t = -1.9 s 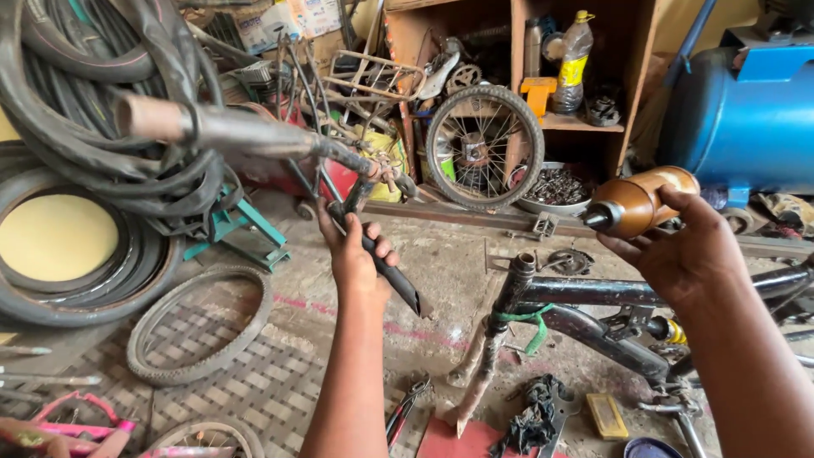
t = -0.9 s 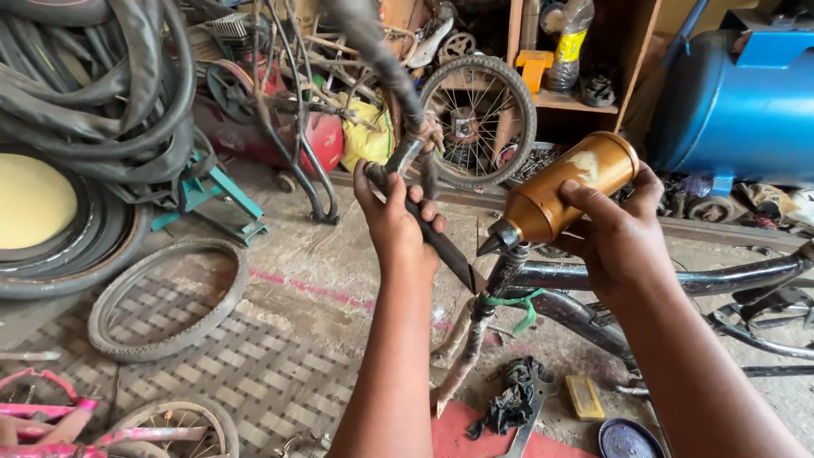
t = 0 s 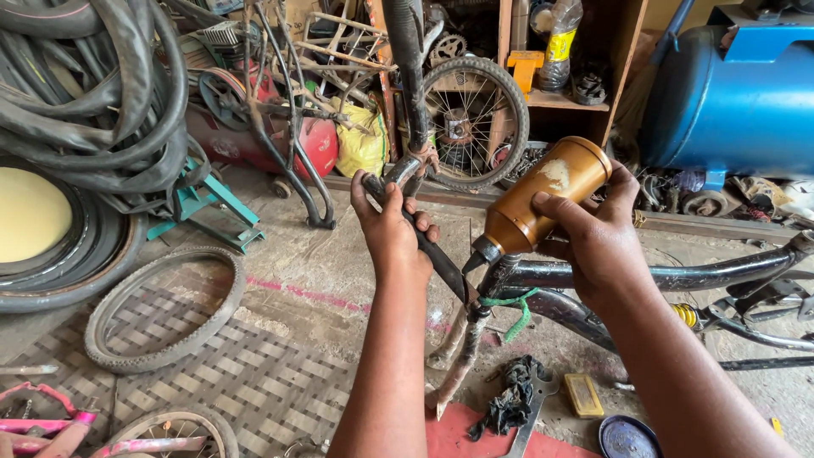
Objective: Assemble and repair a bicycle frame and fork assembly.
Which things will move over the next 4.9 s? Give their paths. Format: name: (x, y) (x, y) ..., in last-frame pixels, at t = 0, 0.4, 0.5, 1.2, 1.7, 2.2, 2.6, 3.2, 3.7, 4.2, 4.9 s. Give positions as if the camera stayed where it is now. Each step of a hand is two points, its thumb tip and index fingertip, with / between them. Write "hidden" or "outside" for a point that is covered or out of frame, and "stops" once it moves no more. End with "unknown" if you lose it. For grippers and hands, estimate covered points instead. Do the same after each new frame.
amber oil bottle with black nozzle: (544, 197) (546, 196) (546, 196) (547, 195) (546, 197) (549, 194) (548, 191) (546, 184) (545, 184) (625, 203) (610, 198)
handlebar with stem: (418, 155) (417, 157) (421, 157) (417, 160) (406, 163) (401, 167) (402, 169) (391, 182) stops
left hand: (391, 185)/(365, 172) (389, 187)/(364, 176) (391, 188)/(365, 176) (387, 192)/(367, 183) (377, 196)/(359, 189) (374, 198)/(357, 193) (376, 204)/(362, 198) (366, 220)/(376, 224) (364, 223)/(377, 226) (366, 221)/(383, 224) (368, 220)/(373, 222)
right hand: (542, 199)/(596, 162) (542, 199)/(597, 162) (542, 199)/(597, 161) (543, 200)/(598, 160) (543, 202)/(598, 158) (545, 201)/(600, 156) (541, 198)/(601, 155) (539, 194)/(607, 150) (541, 191)/(610, 154) (618, 197)/(689, 192) (593, 202)/(676, 179)

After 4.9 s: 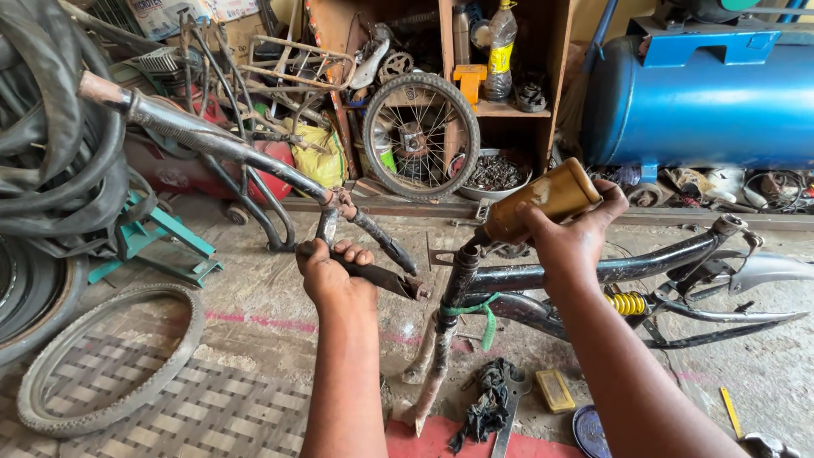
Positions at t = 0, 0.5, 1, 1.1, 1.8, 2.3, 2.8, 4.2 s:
amber oil bottle with black nozzle: (539, 204) (532, 199) (470, 196) (493, 190) (495, 195) (495, 192) stops
right hand: (524, 208)/(593, 181) (516, 210)/(585, 172) (457, 232)/(493, 171) (474, 219)/(524, 159) (479, 229)/(530, 169) (480, 225)/(531, 167) (483, 221)/(539, 164) (487, 223)/(541, 160)

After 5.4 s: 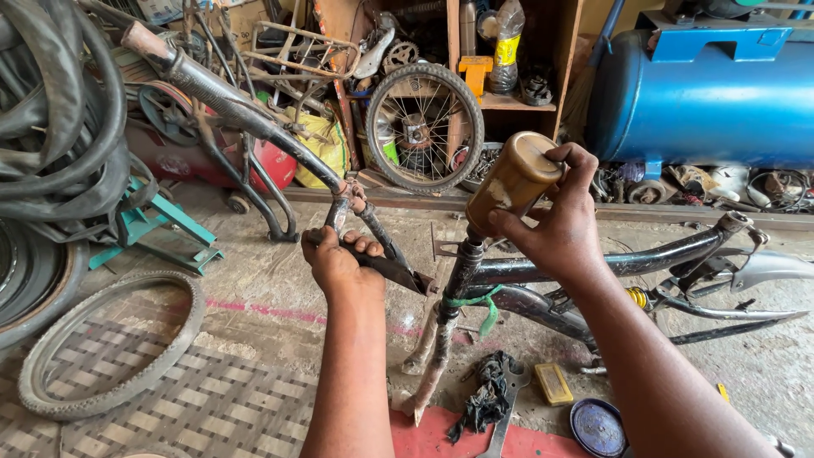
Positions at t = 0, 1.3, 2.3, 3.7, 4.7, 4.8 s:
amber oil bottle with black nozzle: (513, 183) outside hidden hidden hidden hidden
handlebar with stem: (347, 192) hidden (451, 160) (440, 116) (425, 114) (430, 112)
black bicycle frame with fork: (621, 268) (621, 268) (621, 268) (584, 290) stops
right hand: (496, 211)/(553, 155) outside (659, 333)/(662, 290) (508, 121)/(500, 113) (496, 117)/(485, 113) (504, 118)/(493, 113)

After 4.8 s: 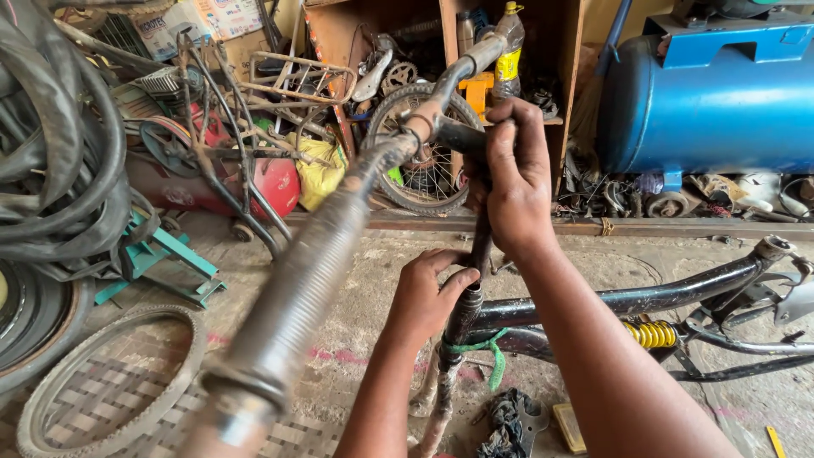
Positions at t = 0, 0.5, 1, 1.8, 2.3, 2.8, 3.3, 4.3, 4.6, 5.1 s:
handlebar with stem: (421, 123) (440, 129) (434, 139) (435, 154) (431, 177) (455, 182) (461, 181) (459, 164) (459, 154) (449, 165)
black bicycle frame with fork: (604, 307) (605, 306) (607, 306) (613, 305) (625, 306) (605, 304) (572, 299) (582, 289) (599, 290) (596, 293)
left hand: (478, 275)/(474, 262) (473, 283)/(462, 270) (471, 282)/(467, 271) (467, 280)/(467, 275) (465, 269)/(467, 267) (447, 259)/(440, 258) (445, 249)/(454, 260) (481, 347)/(464, 321) (469, 343)/(461, 317) (476, 348)/(480, 334)
right hand: (501, 125)/(489, 120) (525, 134)/(507, 136) (516, 141)/(501, 142) (526, 140)/(495, 145) (514, 154)/(487, 169) (468, 187)/(470, 175) (441, 177)/(465, 176) (431, 182)/(435, 151) (438, 175)/(454, 141) (438, 185)/(445, 148)

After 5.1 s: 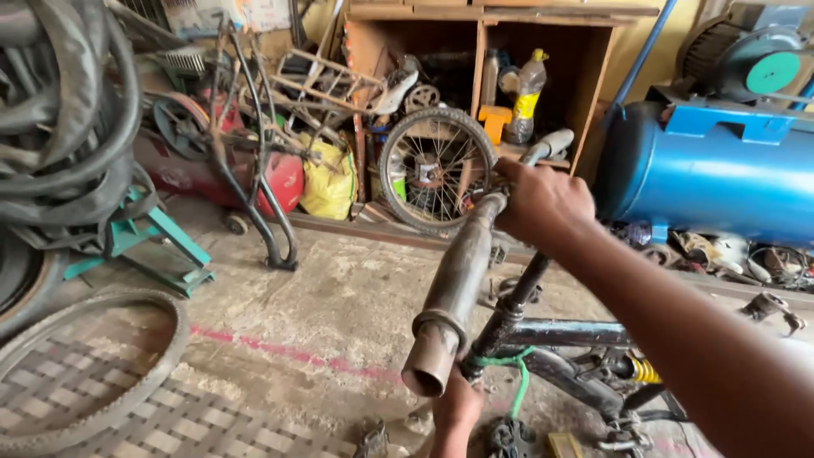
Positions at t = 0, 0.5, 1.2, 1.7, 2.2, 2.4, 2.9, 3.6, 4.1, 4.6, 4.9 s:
handlebar with stem: (499, 196) (486, 209) (476, 223) (470, 216) (474, 220) (502, 262) (494, 274) (469, 251) (479, 264) (481, 273) (456, 253)
black bicycle frame with fork: (591, 336) (591, 339) (585, 341) (576, 339) (568, 336) (569, 340) (570, 346) (580, 337) (558, 337) (564, 335) (552, 337)
left hand: (476, 375)/(481, 363) (470, 381)/(462, 358) (463, 378)/(456, 349) (463, 383)/(454, 363) (465, 371)/(462, 350) (466, 382)/(457, 353) (459, 383)/(453, 355) (458, 383)/(450, 354) (454, 388)/(448, 355) stops
right hand: (487, 213)/(495, 180) (473, 210)/(474, 194) (469, 228)/(470, 201) (469, 221)/(475, 200) (463, 221)/(471, 204) (473, 257)/(476, 239) (467, 269)/(469, 239) (445, 254)/(454, 238) (442, 263)/(451, 242) (444, 276)/(450, 253) (441, 245)/(446, 226)

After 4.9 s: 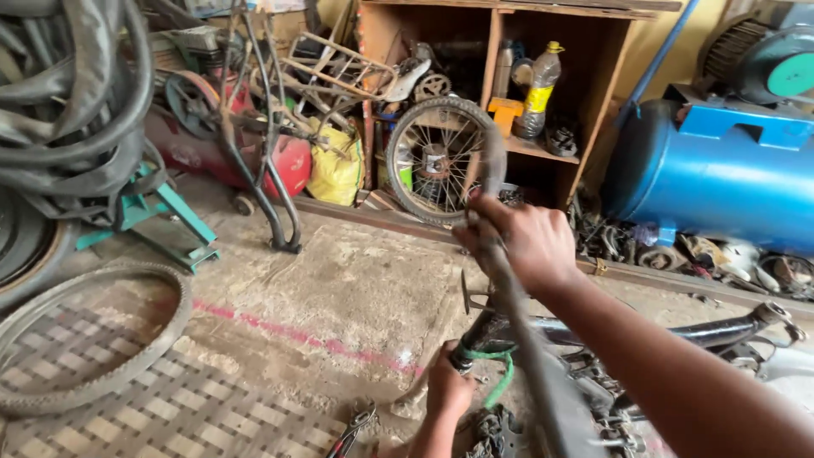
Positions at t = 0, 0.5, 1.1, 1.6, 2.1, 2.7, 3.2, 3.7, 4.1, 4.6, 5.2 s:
handlebar with stem: (488, 238) (491, 233) (508, 233) (602, 248) (605, 203) (638, 202) (638, 202) (638, 202) (638, 202) (588, 188) (524, 189)
black bicycle frame with fork: (572, 335) (569, 339) (617, 334) (725, 350) stops
metal claw hammer: hidden hidden hidden hidden hidden hidden outside outside outside (715, 356) (704, 96)
left hand: (467, 374)/(462, 344) (467, 375)/(464, 345) (456, 360)/(443, 341) (658, 318)/(614, 277) (617, 268)/(591, 224) (611, 328)/(554, 255) unknown
right hand: (471, 231)/(477, 213) (462, 228)/(481, 223) (464, 233)/(486, 216) (550, 258)/(583, 209) (557, 225)/(595, 200) (705, 247)/(713, 224) outside outside outside (699, 407)/(717, 384) (668, 179)/(675, 125)

